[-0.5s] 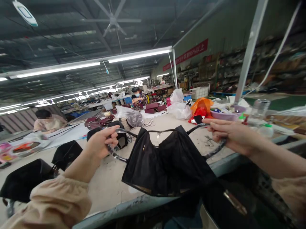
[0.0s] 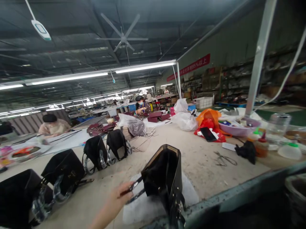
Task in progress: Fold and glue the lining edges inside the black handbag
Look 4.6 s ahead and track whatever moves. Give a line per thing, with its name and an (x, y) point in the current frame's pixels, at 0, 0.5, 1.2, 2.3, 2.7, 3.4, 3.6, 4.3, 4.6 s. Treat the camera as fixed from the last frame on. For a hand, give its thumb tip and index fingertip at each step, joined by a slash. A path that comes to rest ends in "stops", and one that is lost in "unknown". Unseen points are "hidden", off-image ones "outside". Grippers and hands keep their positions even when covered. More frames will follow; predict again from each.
black handbag with plastic-wrapped handles: (164, 180) (163, 174) (169, 170) (167, 171) stops
left hand: (133, 191)/(136, 182) (148, 178)/(142, 164) (149, 176)/(148, 168) (145, 174)/(146, 170) (145, 173)/(146, 171) (145, 172)/(143, 172) (146, 171)/(143, 172) (150, 170)/(146, 168) (151, 168)/(151, 168)

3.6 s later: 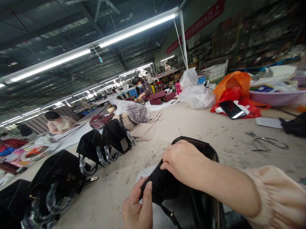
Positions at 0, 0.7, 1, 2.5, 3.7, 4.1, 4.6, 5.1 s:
black handbag with plastic-wrapped handles: (185, 184) (185, 184) (185, 184) (186, 182) (194, 192) (195, 192) (202, 191) (206, 192)
left hand: (150, 183)/(147, 179) (156, 181)/(151, 175) (158, 177)/(158, 174) (159, 174)/(161, 177) (160, 176)/(165, 179) (163, 177)/(167, 178) (166, 176)/(168, 179) (167, 175)/(169, 178)
right hand: (164, 164)/(169, 166) (164, 163)/(169, 165) (165, 163)/(168, 165) (162, 159)/(161, 162) (185, 176)/(160, 166) (188, 175)/(163, 161) (194, 168)/(170, 155) (193, 165)/(171, 152)

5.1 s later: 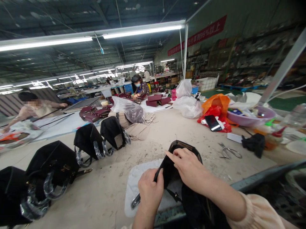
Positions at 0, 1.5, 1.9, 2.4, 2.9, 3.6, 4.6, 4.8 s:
black handbag with plastic-wrapped handles: (185, 183) (182, 177) (178, 174) (180, 175) (180, 175) (178, 173) (180, 170) (179, 169)
left hand: (160, 170)/(162, 173) (160, 166)/(161, 163) (157, 163)/(157, 162) (158, 162)/(158, 163) (159, 163)/(158, 163) (159, 160)/(158, 154) (161, 154)/(159, 161) (161, 154)/(158, 161)
right hand: (180, 165)/(165, 154) (175, 154)/(175, 149) (174, 151)/(177, 153) (172, 146)/(175, 148) (171, 146)/(174, 148) (171, 145)/(174, 147) (174, 143)/(176, 144) (174, 143)/(177, 143)

